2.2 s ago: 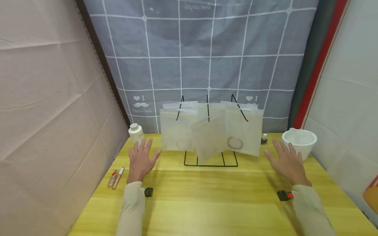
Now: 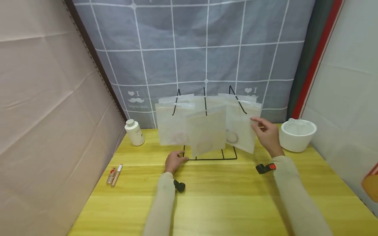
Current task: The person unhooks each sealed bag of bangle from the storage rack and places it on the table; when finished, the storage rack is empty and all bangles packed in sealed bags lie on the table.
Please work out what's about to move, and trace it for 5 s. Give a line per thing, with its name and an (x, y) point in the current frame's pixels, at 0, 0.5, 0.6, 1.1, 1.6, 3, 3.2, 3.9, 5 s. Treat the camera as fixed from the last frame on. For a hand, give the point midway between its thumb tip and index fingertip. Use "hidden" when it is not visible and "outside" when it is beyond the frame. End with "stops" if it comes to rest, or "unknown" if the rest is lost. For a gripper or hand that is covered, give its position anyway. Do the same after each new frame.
sealed plastic bag with dark bangle: (242, 127) (244, 130) (246, 131) (255, 137) (301, 162) (341, 175) stops
sealed plastic bag with pale bangle: (241, 98) (241, 98) (241, 98) (241, 98) (241, 98) (241, 98) (241, 98) (253, 111) (265, 130)
right hand: (254, 122) (257, 125) (258, 126) (268, 130) (312, 150) (320, 156) (305, 145) (249, 111) (263, 127)

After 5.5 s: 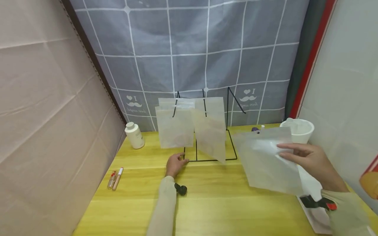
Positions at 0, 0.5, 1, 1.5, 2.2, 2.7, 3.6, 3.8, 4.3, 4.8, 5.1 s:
sealed plastic bag with pale bangle: (269, 161) (278, 193) (279, 195) (272, 198) stops
sealed plastic bag with pink bangle: (210, 136) (210, 136) (210, 136) (210, 136) (210, 136) (211, 136) (223, 153) (230, 170) (237, 190) stops
right hand: (281, 151) (282, 177) (282, 182) (282, 175) (220, 136) (221, 134) (235, 149) (243, 159) (247, 181) (247, 184) (247, 184)

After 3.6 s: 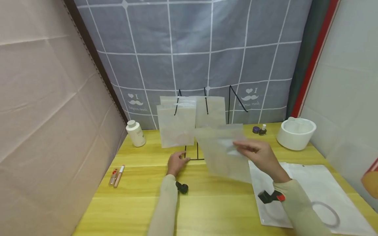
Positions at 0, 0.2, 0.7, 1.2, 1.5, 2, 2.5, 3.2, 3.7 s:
sealed plastic bag with pink bangle: (224, 152) (231, 169) (238, 189) stops
sealed plastic bag with blue-gray bangle: (211, 112) (211, 112) (211, 112) (211, 112) (211, 112) (211, 112) (211, 112) (206, 130) (210, 142)
right hand: (237, 148) (245, 158) (248, 180) (248, 183) (248, 183) (246, 172) (225, 125) (219, 122) (224, 131)

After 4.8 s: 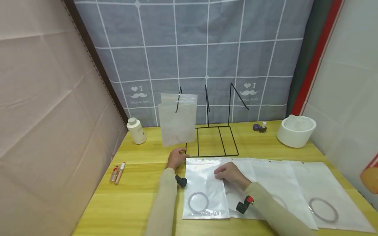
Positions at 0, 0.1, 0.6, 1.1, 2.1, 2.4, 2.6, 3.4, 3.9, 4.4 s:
sealed plastic bag with light pink bangle: (178, 125) (178, 125) (178, 125) (178, 125) (178, 125) (178, 125) (178, 124) (174, 140) (164, 174) (163, 186)
left hand: (188, 153) (188, 154) (187, 153) (187, 153) (170, 137) (164, 118) (168, 119) (161, 133) (153, 159) (153, 172)
right hand: (216, 177) (216, 178) (211, 176) (232, 154) (236, 151) stops

